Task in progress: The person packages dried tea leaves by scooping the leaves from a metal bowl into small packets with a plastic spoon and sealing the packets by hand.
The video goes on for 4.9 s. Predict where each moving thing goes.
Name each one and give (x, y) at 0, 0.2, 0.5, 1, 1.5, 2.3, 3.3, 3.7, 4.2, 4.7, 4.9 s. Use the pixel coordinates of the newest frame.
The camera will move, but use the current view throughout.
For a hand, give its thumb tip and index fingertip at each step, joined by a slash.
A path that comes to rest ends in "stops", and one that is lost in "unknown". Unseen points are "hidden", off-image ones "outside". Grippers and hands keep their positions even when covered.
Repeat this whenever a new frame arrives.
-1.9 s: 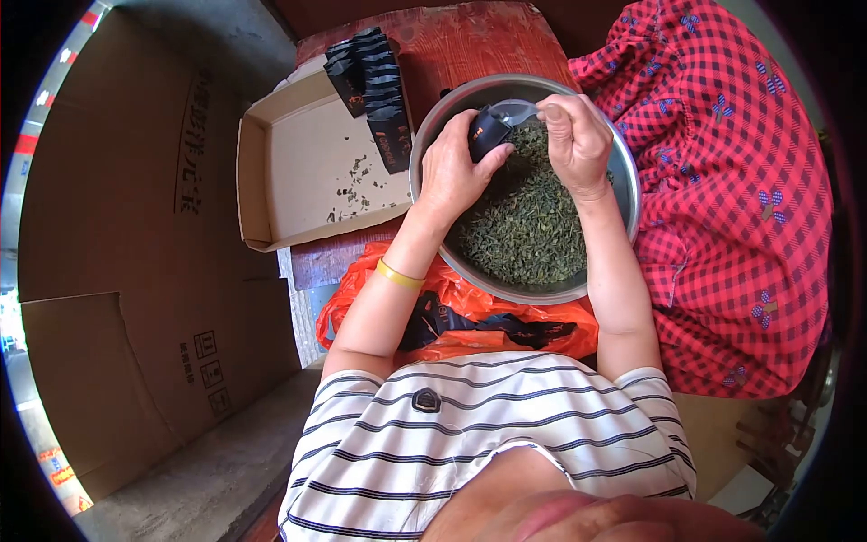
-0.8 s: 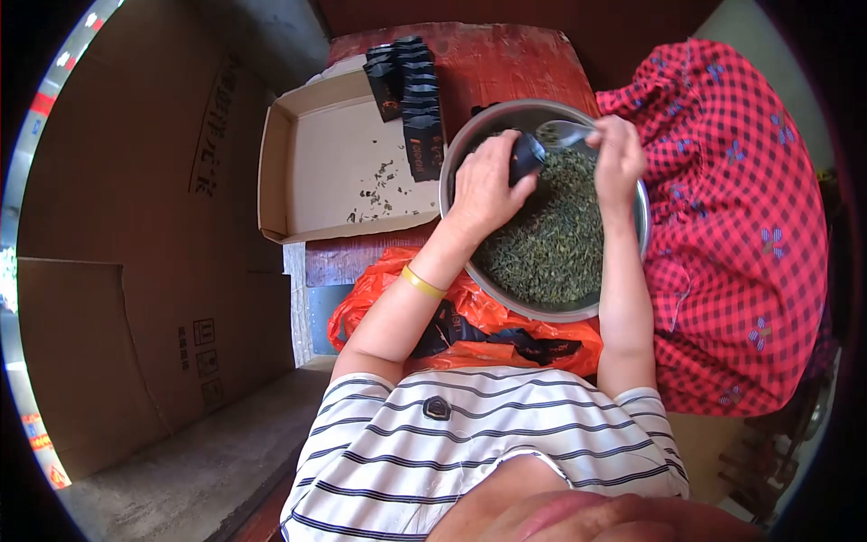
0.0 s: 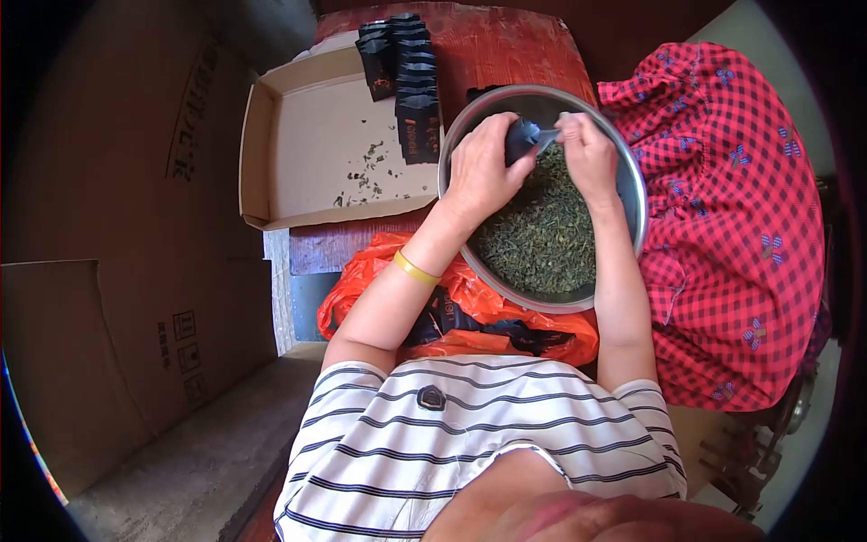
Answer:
clear plastic spoon: (545, 137) (532, 170) hidden hidden hidden hidden (526, 156) (541, 144) (523, 160) (538, 141) hidden
small black tea packet: (520, 140) (517, 144) (507, 139) (542, 131) (528, 140) (369, 56) (386, 71) (386, 71) hidden hidden hidden
small black tea packet: hidden hidden hidden hidden hidden hidden hidden hidden (565, 323) (546, 172) (535, 154)
left hand: (533, 149)/(515, 119) (533, 152)/(514, 125) (537, 148)/(502, 118) (553, 166)/(519, 108) (549, 163)/(520, 100) (410, 64)/(370, 34) (494, 198)/(492, 196) (523, 344)/(546, 323) (526, 295)/(547, 290) (518, 143)/(530, 139) (525, 127)/(530, 111)
right hand: (564, 120)/(560, 125) (538, 143)/(539, 135) (521, 171)/(515, 134) (523, 149)/(519, 134) (509, 161)/(510, 137) (525, 162)/(525, 154) (527, 139)/(529, 147) (559, 127)/(554, 127) (535, 145)/(527, 146) (556, 125)/(544, 127) (550, 121)/(545, 117)

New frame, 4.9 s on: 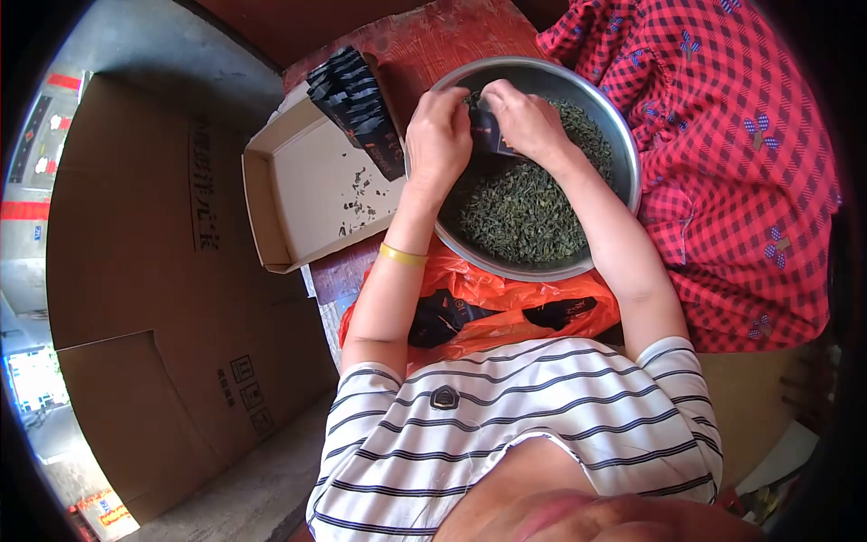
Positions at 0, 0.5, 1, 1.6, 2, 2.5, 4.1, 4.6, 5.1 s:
clear plastic spoon: hidden hidden hidden (488, 134) (509, 95) (515, 82) (506, 72) stops
small black tea packet: (488, 133) (482, 117) (456, 111) (443, 109) (460, 109) stops
left hand: (464, 111)/(462, 95) (496, 133)/(482, 104) (473, 119)/(450, 93) (460, 120)/(418, 83) (470, 124)/(432, 80) (478, 127)/(446, 80) (468, 120)/(445, 84) (466, 119)/(441, 85) (472, 124)/(444, 82)
right hand: (490, 95)/(489, 93) (478, 90)/(466, 94) (492, 93)/(487, 84) (486, 114)/(489, 120) (530, 59)/(522, 72) (547, 49)/(537, 59) (538, 56)/(531, 58) (489, 110)/(489, 111) (549, 52)/(537, 54)

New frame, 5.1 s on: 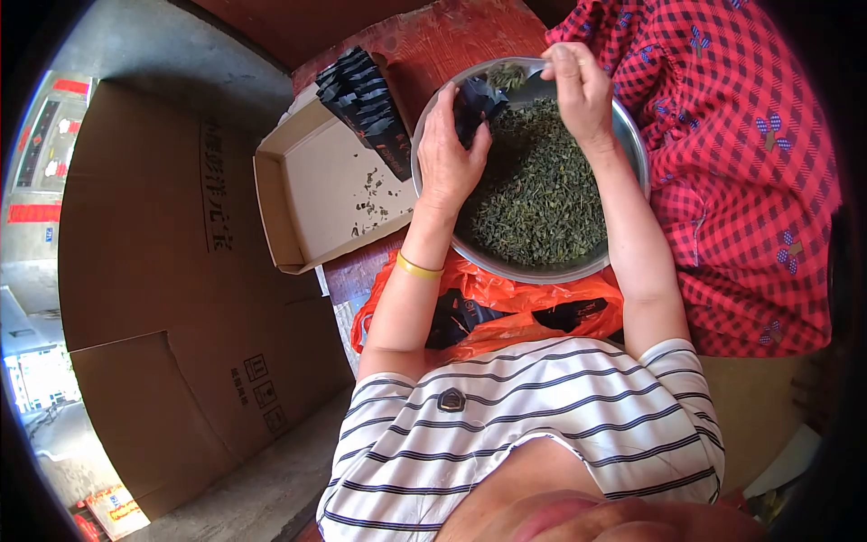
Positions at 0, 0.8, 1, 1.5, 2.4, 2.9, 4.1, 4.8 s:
clear plastic spoon: (513, 76) (512, 100) (512, 104) (503, 77) (510, 110) (494, 82) (511, 106) (487, 79)
small black tea packet: (474, 108) (469, 108) (468, 108) (470, 110) (465, 108) (469, 109) (453, 104) (463, 109)
left hand: (481, 124)/(451, 83) (478, 125)/(447, 86) (476, 124)/(445, 87) (479, 125)/(448, 86) (474, 122)/(442, 87) (477, 125)/(447, 88) (467, 116)/(428, 84) (473, 119)/(437, 83)
right hand: (556, 50)/(544, 52) (514, 102)/(513, 102) (525, 77)/(525, 84) (546, 54)/(532, 54) (520, 87)/(521, 93) (526, 65)/(520, 62) (519, 87)/(522, 86) (534, 63)/(524, 62)

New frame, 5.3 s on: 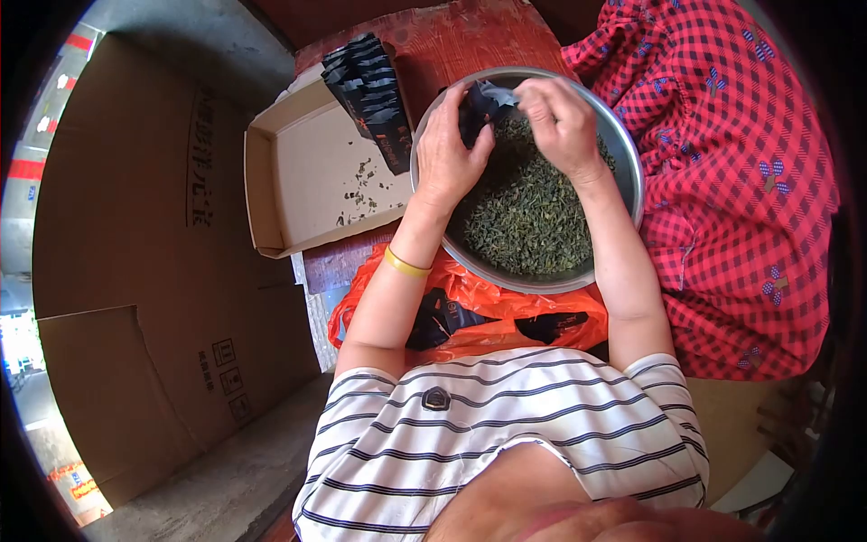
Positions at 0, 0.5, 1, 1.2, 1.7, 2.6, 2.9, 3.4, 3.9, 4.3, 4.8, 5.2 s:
clear plastic spoon: (501, 96) (510, 115) (508, 124) (523, 88) (485, 101) (489, 159) (496, 153) (508, 141) stops
small black tea packet: (478, 112) (468, 111) (468, 112) (470, 112) (474, 118) (464, 112) (467, 108) (485, 116) (488, 116) (489, 113) (495, 124) (515, 124)
left hand: (486, 129)/(461, 84) (486, 124)/(446, 78) (479, 121)/(446, 80) (481, 122)/(450, 79) (486, 131)/(455, 82) (486, 119)/(447, 98) (478, 116)/(450, 97) (483, 121)/(474, 105) (478, 117)/(470, 105) (466, 107)/(454, 90) (465, 110)/(456, 97) (463, 115)/(461, 99)
right hand: (527, 92)/(524, 88) (526, 87)/(529, 88) (518, 99)/(518, 105) (560, 68)/(549, 73) (502, 105)/(506, 97) (496, 131)/(500, 128) (490, 139)/(485, 94) (500, 112)/(495, 100) (501, 111)/(501, 102) (515, 103)/(518, 96) (530, 124)/(533, 121) (524, 109)/(525, 102)

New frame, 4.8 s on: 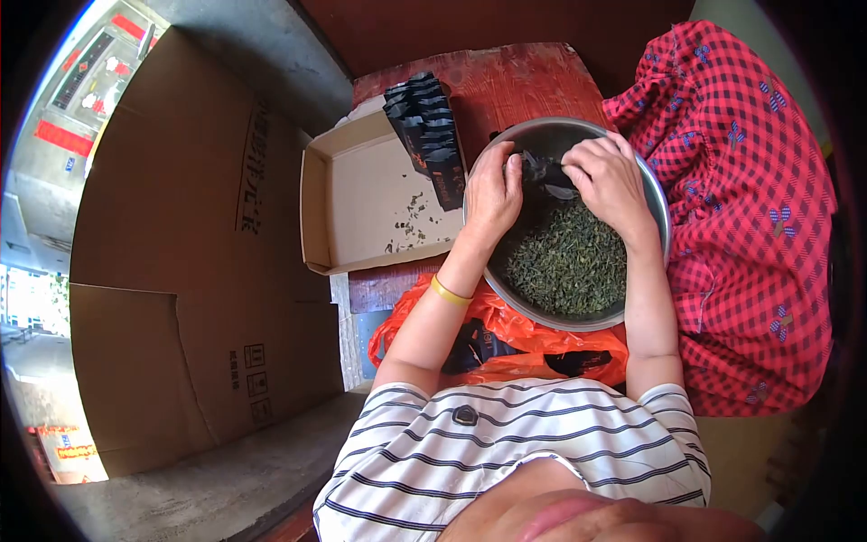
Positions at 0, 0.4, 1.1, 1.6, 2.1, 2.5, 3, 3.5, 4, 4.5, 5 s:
clear plastic spoon: (558, 191) (558, 191) (558, 191) (558, 191) (558, 191) (536, 171) (523, 174) (524, 180) (527, 183) (542, 238) (567, 233)
small black tea packet: (542, 172) (558, 173) (534, 161) (375, 155) (413, 155) stops
bunch of flat black packets: hidden hidden hidden hidden hidden hidden hidden hidden (532, 380) (550, 322) (594, 191)
left hand: (516, 157)/(508, 144) (513, 162)/(512, 146) (538, 174)/(524, 152) (368, 142)/(370, 134) (414, 148)/(391, 132) (469, 174)/(475, 161) (487, 362)/(493, 351) (498, 356)/(506, 330) (493, 373)/(511, 360) (531, 165)/(549, 126) (575, 173)/(578, 128)
right hand: (572, 174)/(575, 171) (568, 160)/(569, 154) (549, 162)/(546, 158) (552, 154)/(544, 145) (547, 161)/(542, 155) (539, 183)/(537, 164) (534, 184)/(535, 175) (536, 189)/(540, 184) (536, 190)/(543, 189) (559, 252)/(562, 242) (581, 248)/(584, 240)

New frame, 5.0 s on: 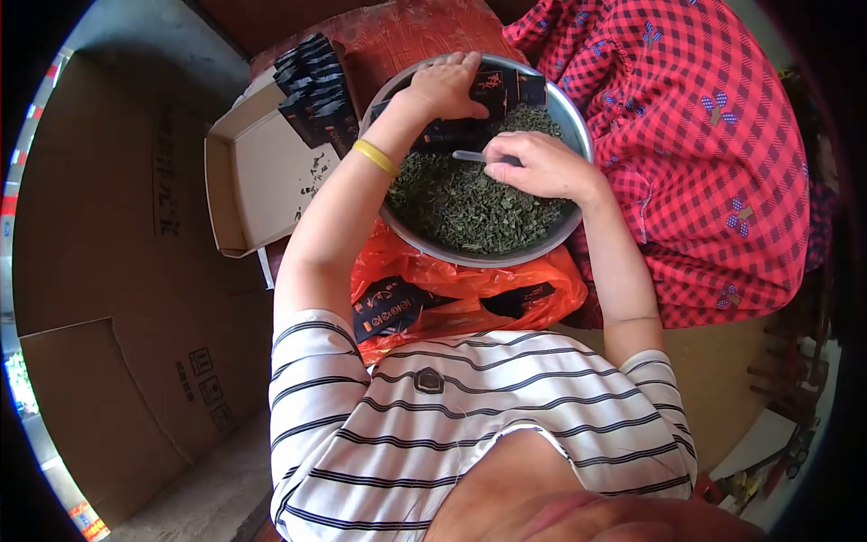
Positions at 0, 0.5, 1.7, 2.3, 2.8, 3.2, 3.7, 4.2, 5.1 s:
clear plastic spoon: (473, 157) (471, 72) (472, 104) (439, 79) (452, 91) (461, 100) (471, 110) (445, 76) (459, 135)
bunch of flat black packets: (488, 102) (442, 95) stops
small black tea packet: hidden hidden (407, 86) (425, 99) (401, 91) (406, 92) (422, 98) stops
left hand: (478, 100)/(475, 56) (441, 145)/(442, 132) (421, 101)/(382, 65) (432, 119)/(406, 74) (416, 105)/(382, 79) (422, 109)/(391, 78) (432, 118)/(405, 79) stops
right hand: (491, 171)/(495, 164) (461, 56)/(454, 60) (471, 60)/(468, 73) (452, 70)/(450, 63) (445, 96)/(445, 92) (450, 98)/(456, 101) (478, 61)/(476, 83) (469, 57)/(467, 56) (451, 97)/(458, 115)

